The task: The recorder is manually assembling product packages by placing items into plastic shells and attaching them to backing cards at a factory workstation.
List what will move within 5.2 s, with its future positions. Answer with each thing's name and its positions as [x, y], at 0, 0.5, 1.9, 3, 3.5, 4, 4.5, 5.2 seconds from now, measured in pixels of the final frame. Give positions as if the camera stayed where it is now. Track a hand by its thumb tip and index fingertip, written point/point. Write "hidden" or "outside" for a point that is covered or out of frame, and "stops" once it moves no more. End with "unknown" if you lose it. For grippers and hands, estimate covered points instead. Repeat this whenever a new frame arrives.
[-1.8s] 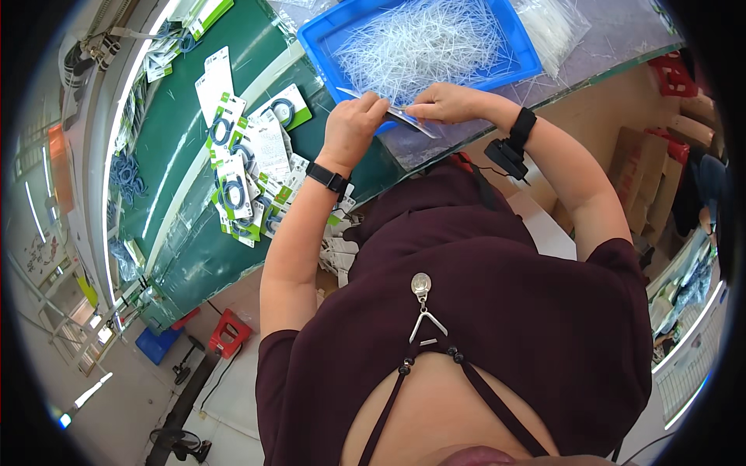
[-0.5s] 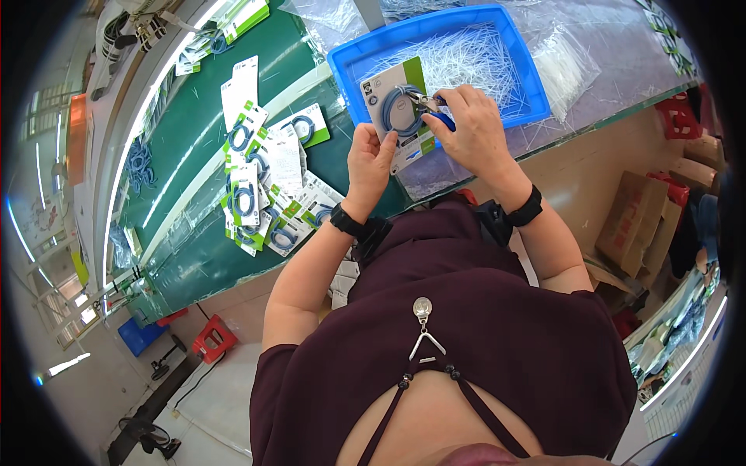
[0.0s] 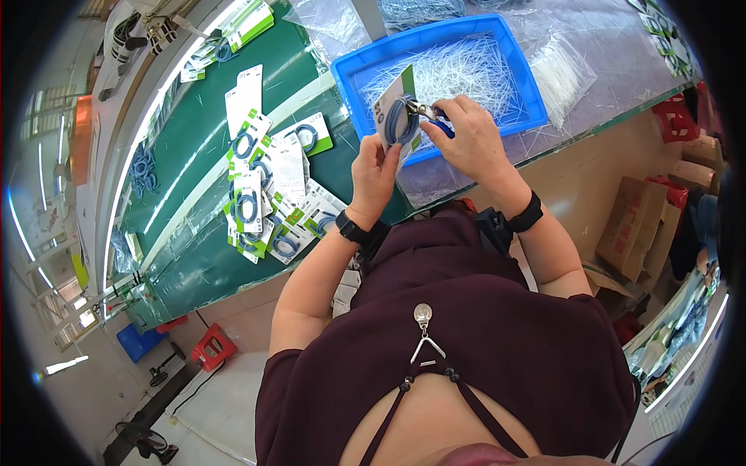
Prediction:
blue-handled cutting pliers: [431, 115] [433, 116] [401, 100] [441, 177] [432, 175] [433, 182] [439, 172] [423, 150]
green-white card with coiled cable: [399, 118] [398, 121] [344, 216] hidden hidden hidden hidden hidden
green-white card with coiled cable: [323, 214] [323, 214] [323, 214] [340, 180] [351, 170] [364, 169] [373, 155] [386, 150]
left hand: [398, 149]/[387, 148] [392, 151]/[387, 147] [342, 241]/[336, 243] [344, 200]/[344, 196] [372, 166]/[374, 152] [382, 163]/[378, 148] [387, 150]/[384, 135] [397, 152]/[389, 133]
right hand: [426, 127]/[438, 111] [424, 127]/[428, 122] [397, 106]/[397, 96] [443, 162]/[428, 170] [435, 183]/[422, 182] [431, 192]/[428, 169] [437, 182]/[436, 162] [416, 156]/[419, 151]

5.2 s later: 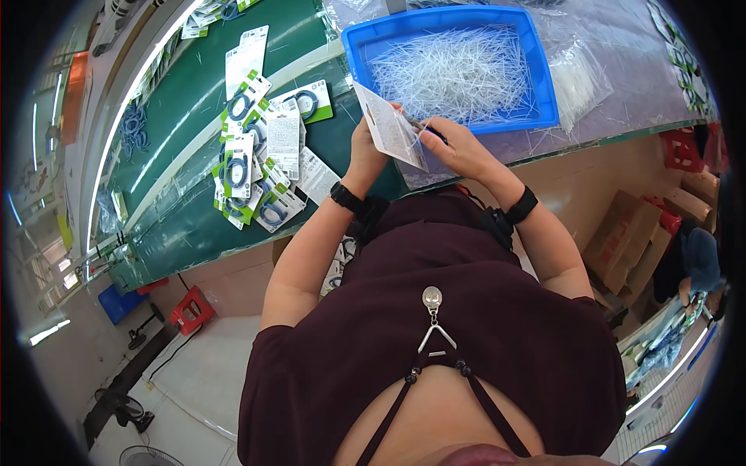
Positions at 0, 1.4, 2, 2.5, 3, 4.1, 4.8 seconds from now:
blue-handled cutting pliers: [429, 132] [429, 147] [425, 148] [442, 125] [419, 133] [403, 116] [483, 80]
green-white card with coiled cable: [390, 127] [382, 125] [380, 123] [383, 103] [369, 92] [365, 106] [282, 244]
left hand: [401, 130]/[395, 110] [387, 121]/[380, 107] [383, 119]/[381, 106] [375, 123]/[368, 117] [369, 114]/[359, 97] [372, 121]/[366, 107] [286, 256]/[279, 248]
right hand: [422, 137]/[424, 133] [426, 153]/[423, 151] [423, 155]/[423, 151] [436, 113]/[433, 131] [417, 141]/[427, 123] [406, 126]/[404, 108] [477, 86]/[477, 75]

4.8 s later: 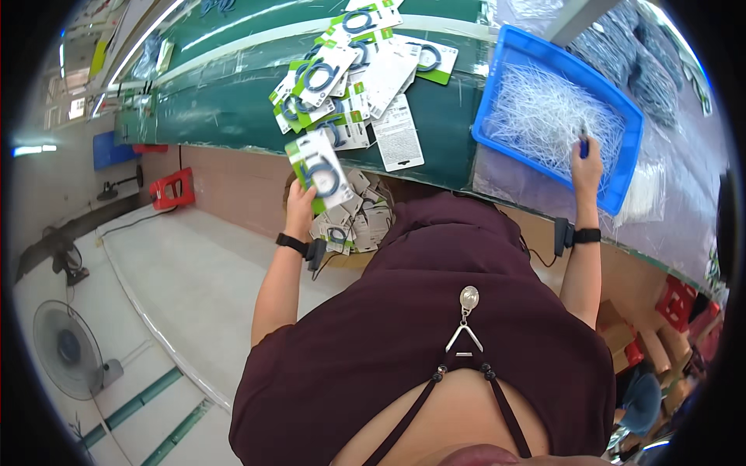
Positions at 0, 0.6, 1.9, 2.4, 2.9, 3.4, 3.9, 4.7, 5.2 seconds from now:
blue-handled cutting pliers: [583, 142] [555, 145] [543, 145] [544, 150] [536, 145] [529, 160] [529, 160] [530, 144] [530, 141]
green-white card with coiled cable: [390, 75] [388, 72] [521, 110] [527, 114] [521, 120] [518, 111] [522, 114] [528, 114] [530, 115]
left hand: [318, 184]/[313, 173] [381, 93]/[362, 74] [504, 111]/[503, 101] [511, 116]/[510, 105] [510, 118]/[508, 109] [504, 111]/[506, 100] [510, 119]/[517, 110] [513, 125]/[521, 116] [512, 127]/[519, 113]
right hand: [575, 143]/[581, 135] [547, 145]/[553, 134] [537, 152]/[550, 137] [540, 155]/[554, 140] [531, 149]/[538, 146] [522, 164]/[533, 155] [523, 163]/[533, 163] [522, 147]/[532, 144] [523, 145]/[533, 147]

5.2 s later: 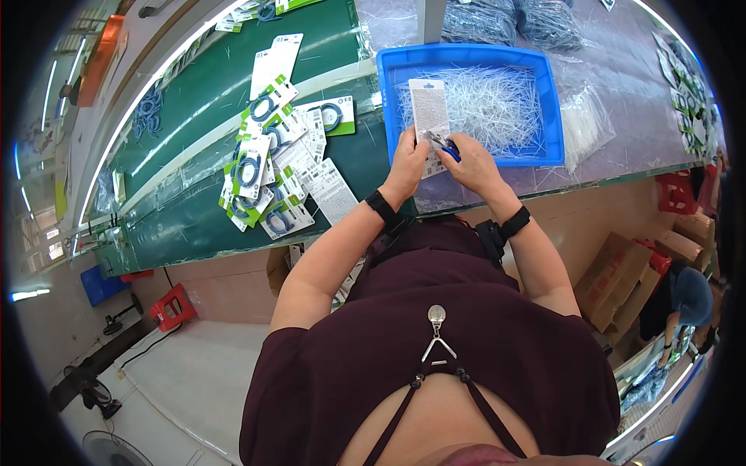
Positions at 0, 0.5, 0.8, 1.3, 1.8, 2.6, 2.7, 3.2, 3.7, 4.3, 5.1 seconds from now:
blue-handled cutting pliers: [445, 146] [449, 146] [456, 150] [428, 165] [427, 166] [417, 163] [426, 155] [420, 151] [412, 146] [511, 113] [466, 150]
green-white card with coiled cable: [431, 123] [431, 129] [373, 136] [367, 134] [388, 135] [395, 132] [376, 131] [378, 134] [363, 146] [295, 264] hidden
left hand: [424, 141]/[427, 125] [413, 138]/[414, 128] [383, 125]/[394, 121] [387, 119]/[403, 119] [391, 120]/[417, 123] [385, 115]/[404, 124] [377, 115]/[398, 120] [392, 126]/[403, 123] [373, 131]/[380, 129] [274, 265]/[270, 267] [346, 198]/[347, 192]
right hand: [439, 153]/[451, 149] [445, 152]/[452, 144] [446, 157]/[452, 141] [426, 176]/[435, 159] [429, 177]/[437, 159] [420, 173]/[431, 163] [418, 169]/[428, 159] [410, 160]/[415, 143] [403, 157]/[402, 147] [499, 116]/[504, 107] [456, 156]/[460, 145]

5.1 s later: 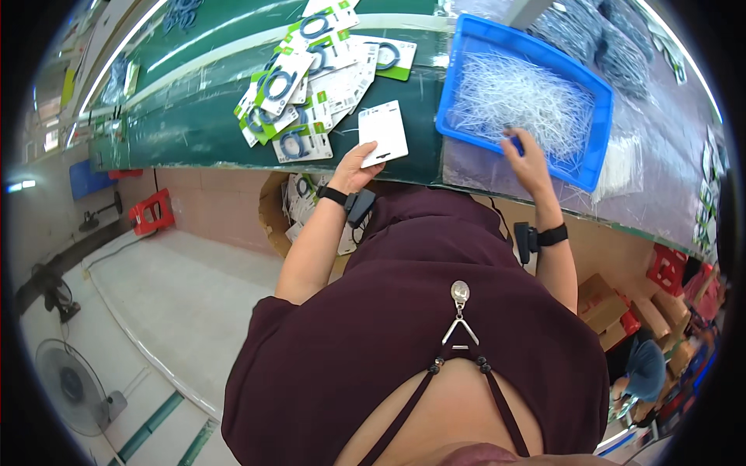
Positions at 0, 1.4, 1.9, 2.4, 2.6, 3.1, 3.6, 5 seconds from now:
blue-handled cutting pliers: [515, 141] [517, 142] [505, 139] [492, 144] [493, 135] [495, 132] [496, 133] [492, 143]
green-white card with coiled cable: [382, 133] [495, 119] [491, 125] [482, 135] [482, 136] [486, 141] [489, 145] [486, 155]
left hand: [376, 142]/[377, 137] [476, 139]/[472, 109] [476, 142]/[473, 116] [472, 147]/[467, 128] [474, 152]/[465, 129] [480, 159]/[471, 135] [485, 159]/[478, 134] [473, 156]/[476, 141]
right hand: [504, 143]/[509, 134] [507, 146]/[523, 134] [500, 144]/[511, 141] [486, 147]/[491, 149] [487, 139]/[495, 132] [488, 136]/[495, 134] [490, 138]/[500, 131] [488, 147]/[497, 148]

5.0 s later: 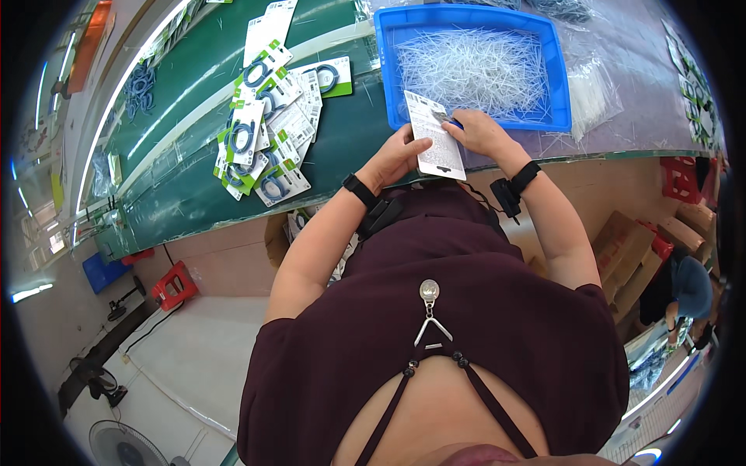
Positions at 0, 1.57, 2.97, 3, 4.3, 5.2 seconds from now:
blue-handled cutting pliers: [450, 121] [472, 98] [447, 100] [448, 100] [549, 95] [528, 86]
green-white card with coiled cable: [435, 135] [421, 103] [421, 88] [422, 88] [289, 221] hidden
green-white card with coiled cable: [281, 185] [281, 185] [281, 185] [281, 185] [281, 185] [275, 159]
left hand: [429, 141]/[431, 126] [421, 116]/[411, 91] [419, 115]/[416, 89] [418, 116]/[415, 90] [285, 235]/[280, 218] [270, 166]/[264, 149]
right hand: [446, 126]/[457, 124] [469, 93]/[461, 101] [440, 103]/[455, 105] [440, 104]/[453, 106] [549, 73]/[538, 73] [541, 79]/[513, 72]

